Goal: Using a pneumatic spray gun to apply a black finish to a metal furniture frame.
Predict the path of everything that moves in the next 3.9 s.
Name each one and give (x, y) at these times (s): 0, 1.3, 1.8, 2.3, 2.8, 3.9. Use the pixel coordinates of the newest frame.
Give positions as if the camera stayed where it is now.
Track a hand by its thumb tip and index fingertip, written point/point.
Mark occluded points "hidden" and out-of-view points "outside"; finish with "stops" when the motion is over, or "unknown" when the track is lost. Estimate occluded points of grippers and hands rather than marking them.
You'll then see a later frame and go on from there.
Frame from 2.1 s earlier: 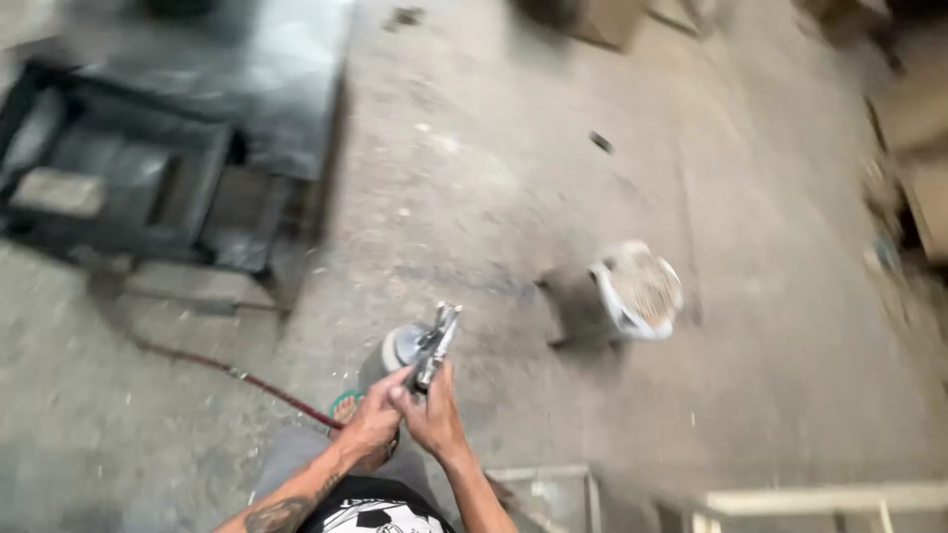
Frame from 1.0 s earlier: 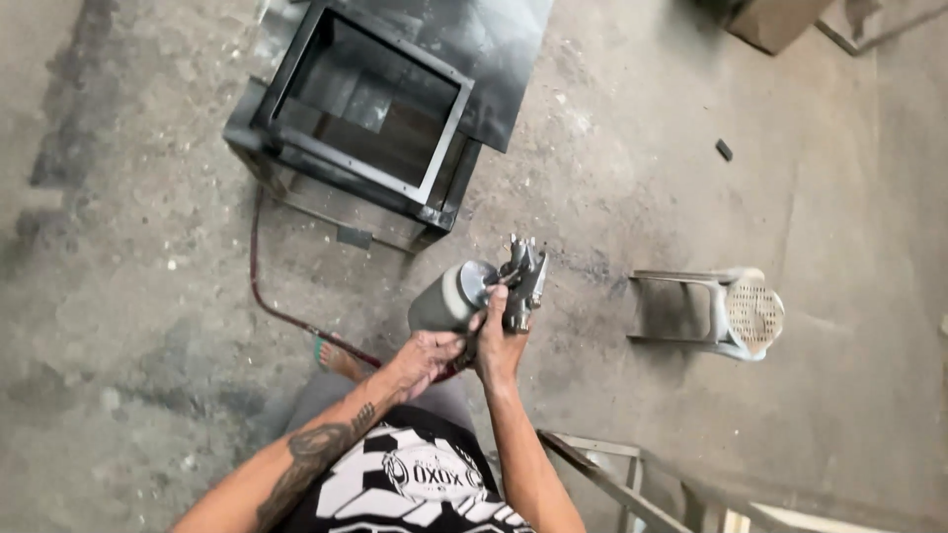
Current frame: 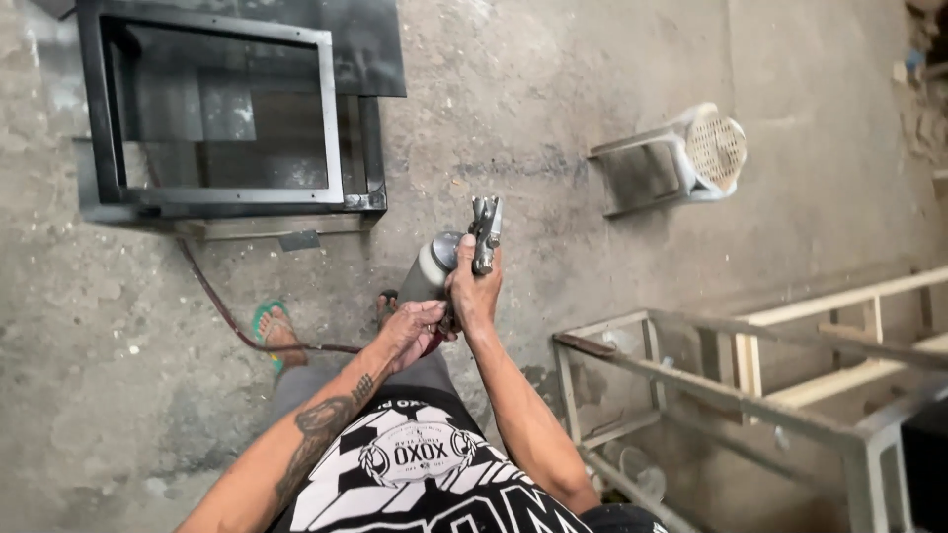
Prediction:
metal spray gun with paint cup: (465, 249) (285, 322) (274, 322) (277, 331) (273, 299) (229, 151)
black metal furniture frame: (222, 113) (222, 113) (222, 113) (221, 117) (197, 41) outside
red air hose: (259, 346) (159, 355) (155, 347) (145, 336) (130, 333) (90, 314)
left hand: (455, 307)/(461, 303) (307, 207)/(316, 209) (238, 235)/(269, 179) (229, 220)/(226, 195) (185, 106)/(163, 82) outside
right hand: (467, 235)/(462, 249) (267, 332)/(287, 340) (254, 334)/(279, 337) (249, 337)/(275, 343) (251, 305)/(276, 314) (213, 144)/(239, 161)

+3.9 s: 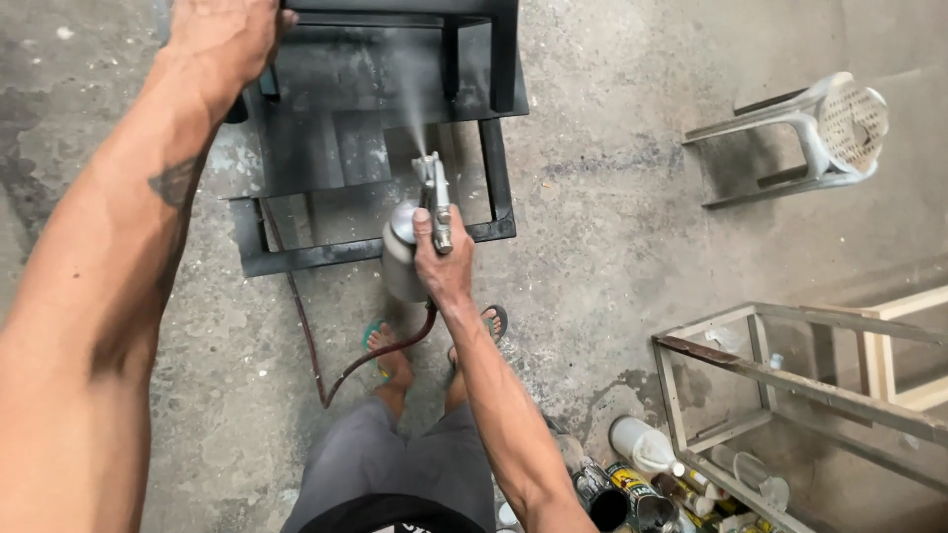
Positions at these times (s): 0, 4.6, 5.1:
metal spray gun with paint cup: (424, 216) (445, 291) (405, 288)
red air hose: (326, 400) (317, 424) (326, 429)
right hand: (419, 215)/(425, 222) (428, 306)/(430, 298) (398, 312)/(389, 303)

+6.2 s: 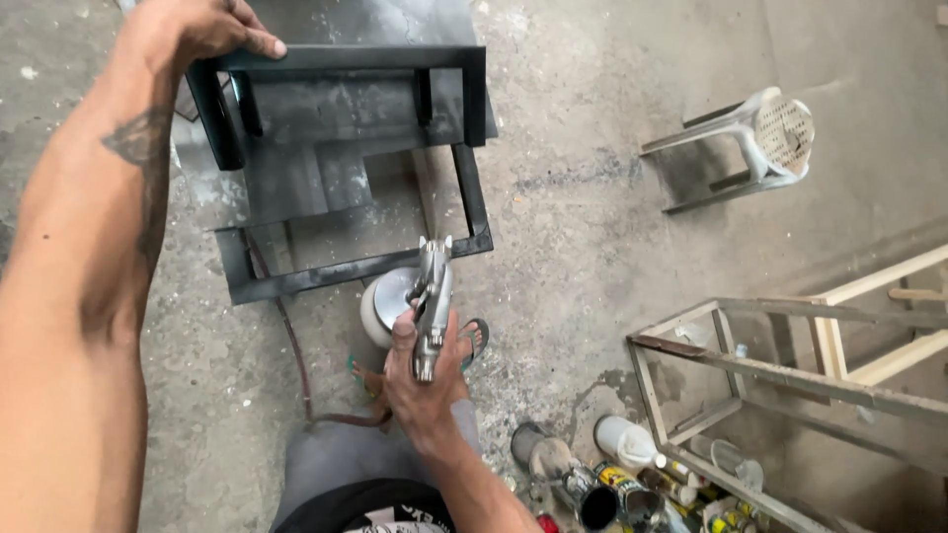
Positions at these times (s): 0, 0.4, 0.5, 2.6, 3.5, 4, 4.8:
metal spray gun with paint cup: (418, 302) (411, 298) (414, 318) (388, 419) (486, 413) (495, 431) (426, 517)
black metal furniture frame: (341, 89) (337, 81) (339, 84) (360, 110) (352, 185) stops
red air hose: (310, 415) (307, 407) (295, 417) (308, 433) (343, 421) (343, 450) outside
left hand: (282, 51)/(269, 47) (282, 47)/(270, 40) (284, 51)/(271, 45) (309, 110)/(308, 104) (333, 278)/(313, 269) (346, 293)/(335, 251) outside
right hand: (414, 334)/(426, 311) (403, 301)/(399, 318) (400, 333)/(408, 331) (376, 453)/(387, 425) (487, 442)/(479, 422) (496, 459)/(489, 426) outside/(422, 514)

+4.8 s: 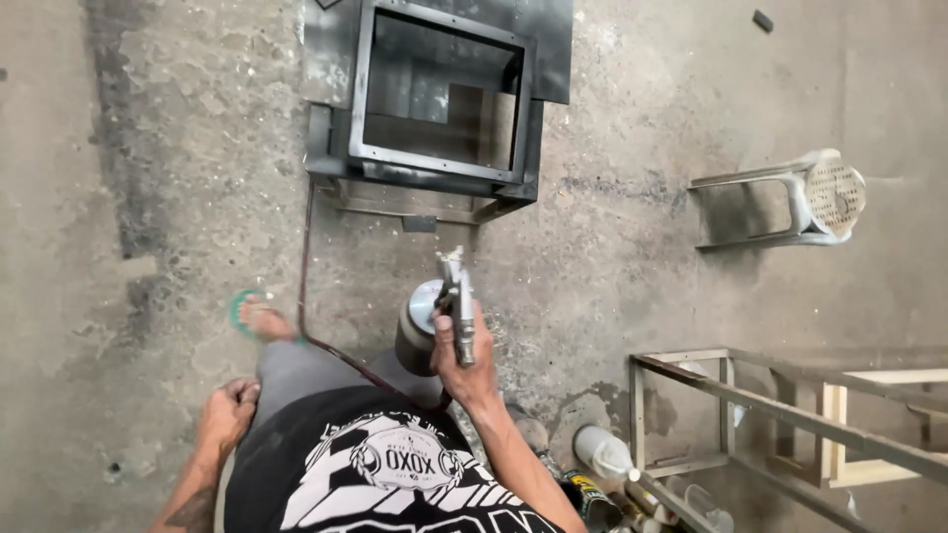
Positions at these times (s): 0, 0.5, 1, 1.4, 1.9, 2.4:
metal spray gun with paint cup: (446, 309) (231, 225) (108, 124) (126, 41) (148, 26) outside
red air hose: (307, 335) (81, 283) outside outside outside outside
left hand: (254, 390)/(258, 388) outside (43, 93)/(60, 99) (190, 44)/(209, 46) (341, 46)/(364, 57) (358, 30)/(363, 42)
right hand: (439, 319)/(439, 317) (219, 227)/(254, 237) (98, 110)/(107, 135) (101, 28)/(124, 63) (113, 6)/(137, 28) outside

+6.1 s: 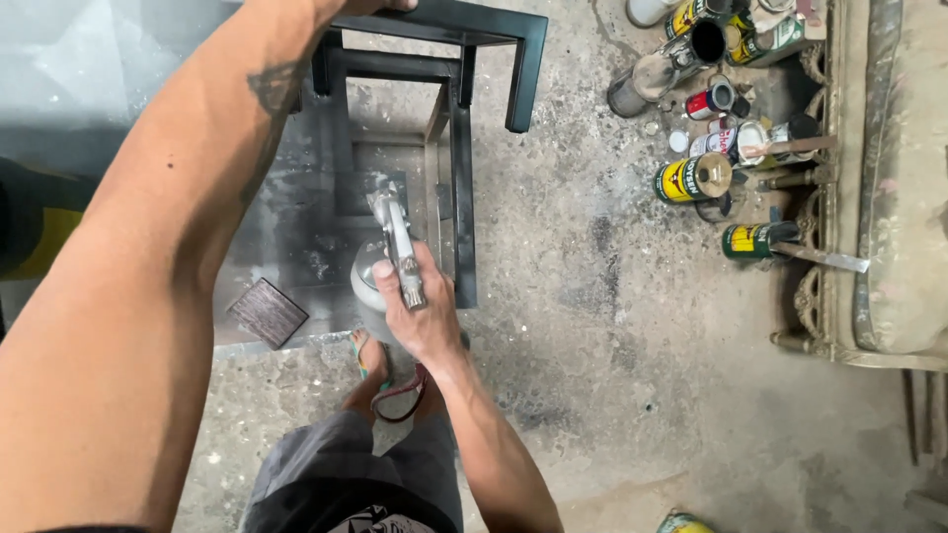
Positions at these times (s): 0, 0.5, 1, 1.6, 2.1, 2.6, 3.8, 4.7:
metal spray gun with paint cup: (390, 259) (411, 301) (381, 300) (356, 293) (327, 330) (364, 431) outside (771, 194)
black metal furniture frame: hidden hidden (421, 67) (422, 55) (426, 65) (401, 112) (399, 187) (421, 163)
red air hose: (388, 415) (373, 424) (268, 452) (246, 418) (226, 426) (261, 444) outside (771, 291)
right hand: (371, 264)/(381, 260) (403, 301)/(409, 300) (359, 306)/(381, 296) (330, 296)/(355, 297) (302, 340)/(340, 322) (361, 436)/(373, 412) outside/(540, 526) (790, 192)/(757, 198)

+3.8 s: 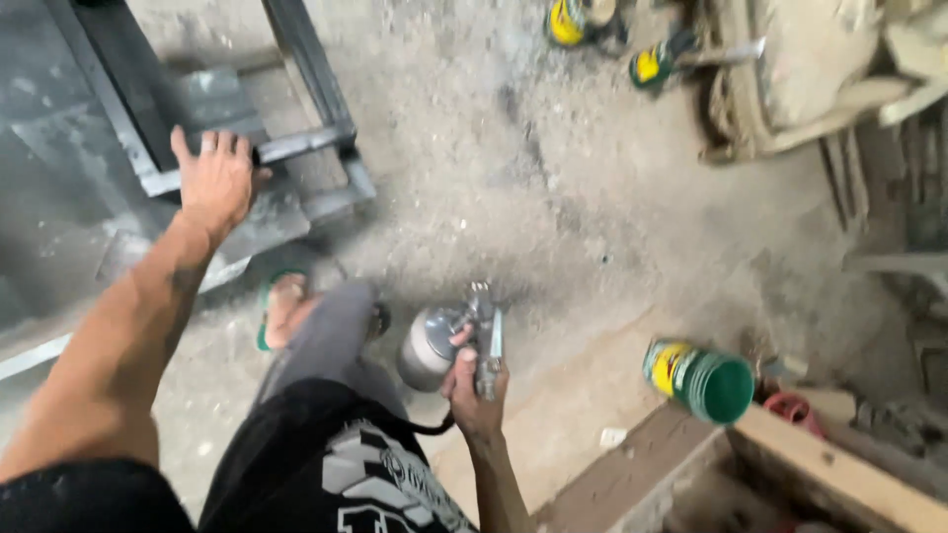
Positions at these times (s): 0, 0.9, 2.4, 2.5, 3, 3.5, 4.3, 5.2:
metal spray gun with paint cup: (465, 339) outside outside outside outside outside outside outside
black metal furniture frame: (200, 67) (204, 23) outside outside outside outside outside (203, 107)
red air hose: (430, 429) (592, 16) outside outside outside outside outside outside
left hand: (268, 174)/(242, 153) (407, 71)/(400, 66) outside outside outside outside outside (204, 62)/(238, 59)
right hand: (466, 349)/(454, 339) outside outside outside outside outside outside outside

